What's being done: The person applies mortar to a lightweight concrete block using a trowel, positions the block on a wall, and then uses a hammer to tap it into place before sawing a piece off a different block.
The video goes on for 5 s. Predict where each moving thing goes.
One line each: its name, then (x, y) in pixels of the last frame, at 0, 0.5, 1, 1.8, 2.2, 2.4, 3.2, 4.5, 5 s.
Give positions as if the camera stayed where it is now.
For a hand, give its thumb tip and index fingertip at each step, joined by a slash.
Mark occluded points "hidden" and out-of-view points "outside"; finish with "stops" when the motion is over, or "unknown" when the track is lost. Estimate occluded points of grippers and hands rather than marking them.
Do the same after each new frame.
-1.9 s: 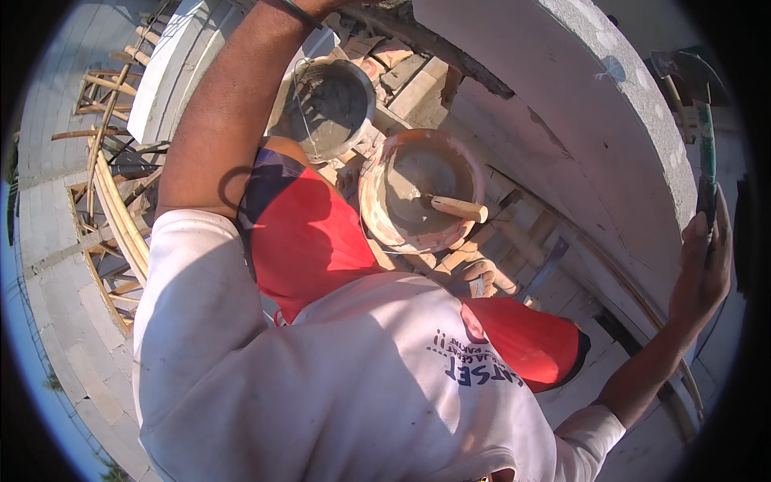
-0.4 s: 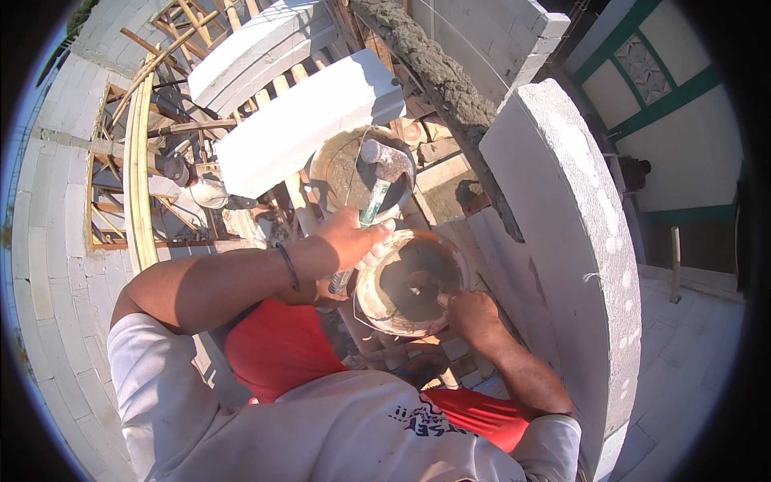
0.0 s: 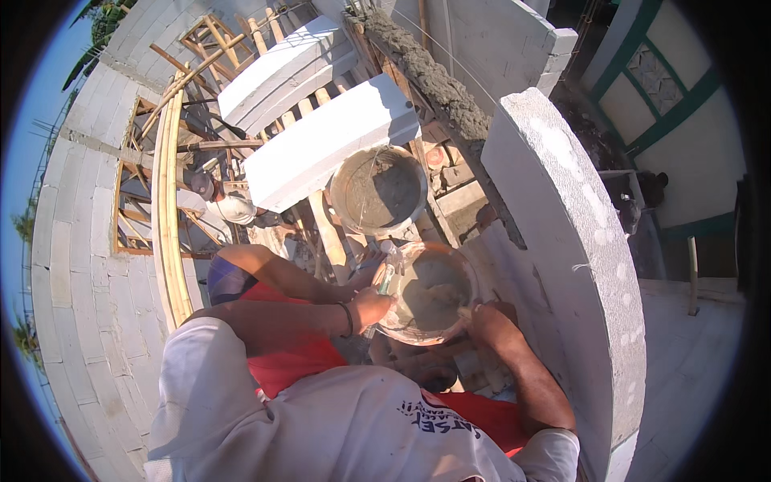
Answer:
claw hammer with green handle: (384, 282) (421, 281) (428, 272) (452, 316) (451, 399) (438, 417) (459, 452) (614, 431) (614, 431)
left hand: (394, 295)/(389, 304) (442, 280)/(446, 302) (438, 269)/(449, 292) (413, 275)/(411, 310) (423, 278)/(408, 307) (415, 285)/(397, 310) (369, 294)/(365, 291) (442, 86)/(437, 111) (367, 198)/(372, 210)
right hand: (470, 322)/(480, 314) (463, 323)/(470, 299) (440, 293)/(446, 302) (427, 334)/(432, 352) (425, 399)/(422, 415) (419, 408)/(413, 423) (440, 442)/(435, 450) (623, 435)/(619, 440) (629, 432)/(622, 443)

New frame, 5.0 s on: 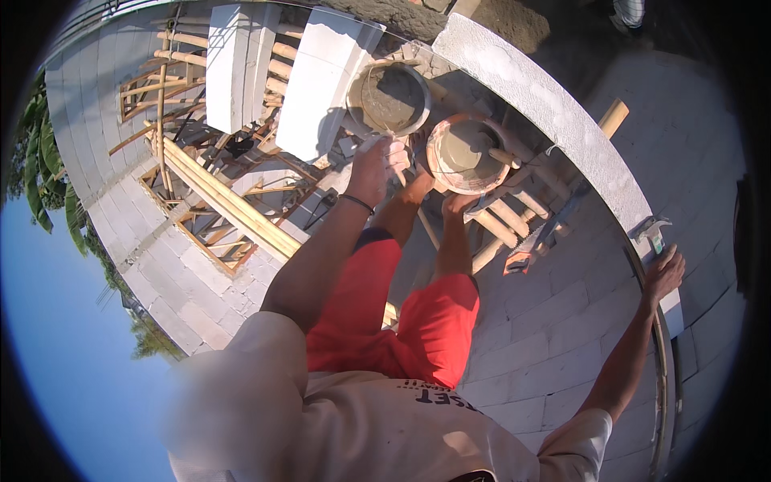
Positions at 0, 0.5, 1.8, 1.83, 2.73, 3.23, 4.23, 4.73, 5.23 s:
white lightweight concrete block: (316, 82) (316, 82) (316, 82) (316, 82) (310, 81) (310, 81) (304, 101) (240, 128) (208, 134)
left hand: (385, 138)/(392, 137) (381, 192)/(385, 196) (342, 176)/(350, 183) (338, 176)/(345, 183) (295, 161)/(306, 164) (282, 149)/(299, 149) (277, 167)/(291, 161) (216, 220)/(211, 224) (246, 199)/(217, 198)
right hand: (671, 245)/(671, 254) (674, 241)/(671, 250) (471, 173)/(483, 167) (463, 168)/(475, 162) (352, 50)/(359, 33) (348, 31)/(370, 20) (330, 24)/(359, 13) (306, 34)/(322, 40) (403, 97)/(419, 91)

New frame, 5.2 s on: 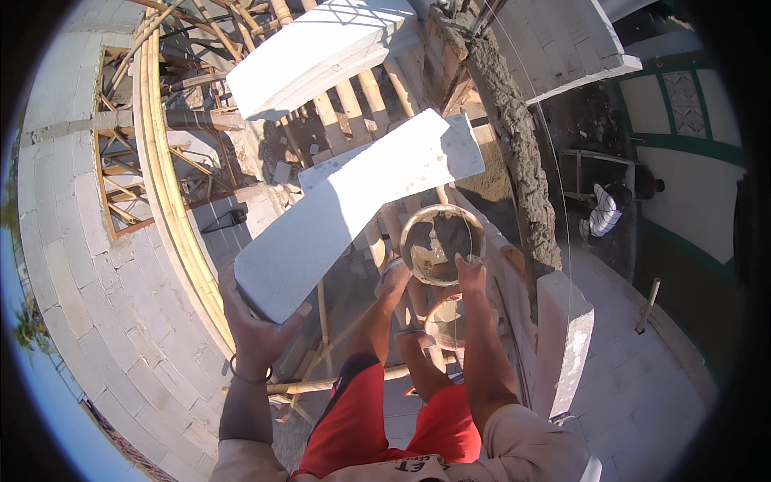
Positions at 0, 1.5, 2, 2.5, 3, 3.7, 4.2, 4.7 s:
cement-crusted bucket of coarse mortar: (441, 245) (293, 95) outside (317, 2) stops
white lightweight concrete block: (343, 205) (259, 258) (226, 186) (214, 159) (242, 143) (247, 184) (364, 223) (383, 258)
left hand: (300, 309)/(237, 263) (318, 313)/(265, 280) (317, 304)/(263, 264) (304, 304)/(250, 267) (305, 310)/(242, 269) (324, 317)/(260, 279) (309, 307)/(259, 274) (307, 310)/(264, 276)

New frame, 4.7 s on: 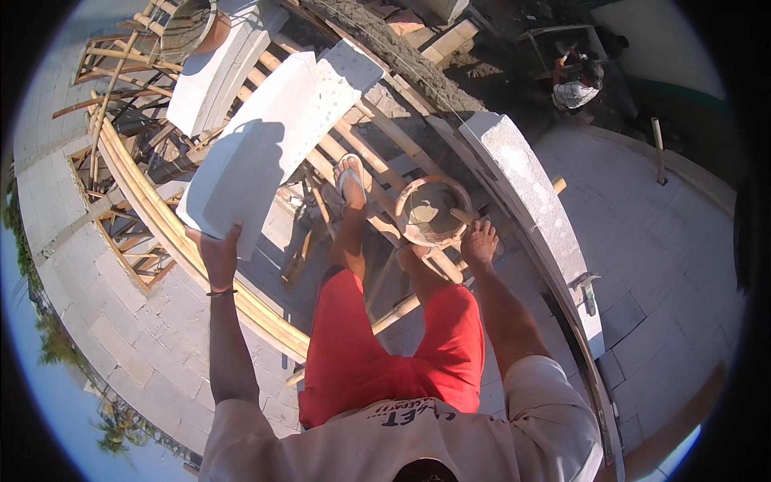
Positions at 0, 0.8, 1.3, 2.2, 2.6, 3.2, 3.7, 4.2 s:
orange mortar bucket: (434, 212) (434, 212) (434, 212) (429, 206) (388, 150) (385, 146) (369, 133) (369, 133)
trowel with wooden handle: (449, 213) (449, 213) (437, 219) (404, 155) stops
white lightweight concrete block: (255, 151) (267, 152) (266, 160) (259, 154) (250, 150) (240, 147) (247, 148) (249, 154)
left hand: (243, 222)/(213, 212) (259, 245)/(220, 237) (246, 249)/(202, 244) (228, 230)/(184, 220) (210, 225)/(173, 217) (194, 232)/(166, 222) (206, 229)/(173, 226) (213, 241)/(186, 241)
right hand: (468, 233)/(475, 224) (457, 229)/(464, 224) (442, 223)/(449, 219) (460, 196)/(464, 195) (423, 147)/(427, 142) (422, 136)/(427, 130) (349, 181)/(353, 172) (394, 142)/(398, 135)

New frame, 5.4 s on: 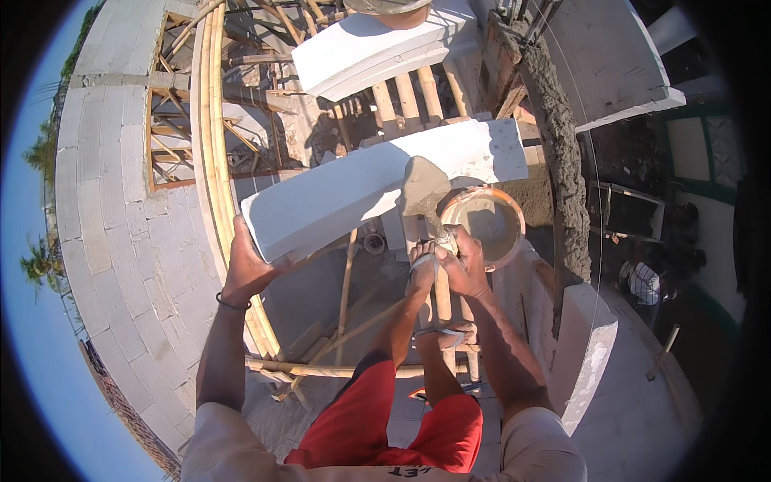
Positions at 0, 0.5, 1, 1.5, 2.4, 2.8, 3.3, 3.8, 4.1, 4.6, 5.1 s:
trowel with wooden handle: (430, 210) (484, 162) (495, 179) (492, 162) (459, 184) (466, 252) (466, 234) (469, 231) (436, 173) (454, 168) (477, 169)
white lightweight concrete block: (343, 196) (362, 186) (364, 191) (366, 189) (357, 189) (370, 184) (361, 182) (365, 183) (361, 188) (369, 188) (372, 189)
left hand: (299, 259)/(252, 206) (278, 265)/(250, 227) (282, 267)/(248, 227) (282, 264)/(253, 226) (282, 265)/(252, 222) (281, 261)/(245, 217) (268, 263)/(243, 224) (288, 261)/(247, 215) (289, 261)/(240, 222) (302, 261)/(271, 218) (306, 266)/(270, 225)
right hand: (437, 250)/(439, 236) (465, 183)/(479, 189) (485, 218)/(501, 203) (486, 194)/(501, 175) (481, 212)/(459, 209) (491, 262)/(475, 265) (473, 248)/(474, 247) (480, 255)/(482, 248) (446, 215)/(456, 203) (464, 219)/(478, 200) (482, 215)/(494, 196)

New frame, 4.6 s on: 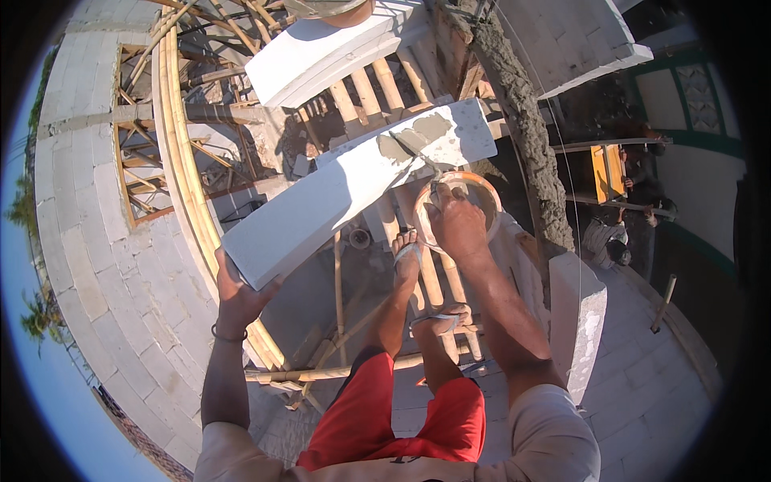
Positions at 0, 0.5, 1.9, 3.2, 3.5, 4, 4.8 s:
trowel with wooden handle: (419, 158) (439, 153) (451, 144) (454, 240) (440, 229) (406, 235) (385, 187)
left hand: (280, 277)/(244, 241) (285, 281)/(245, 249) (276, 290)/(244, 257) (269, 293)/(237, 264) (280, 284)/(241, 247) (297, 266)/(254, 227) (300, 268)/(256, 229)
right hand: (431, 210)/(442, 188) (449, 203)/(458, 182) (455, 182)/(467, 165) (469, 253)/(471, 249) (450, 258)/(451, 244) (414, 268)/(427, 260) (399, 247)/(410, 227)

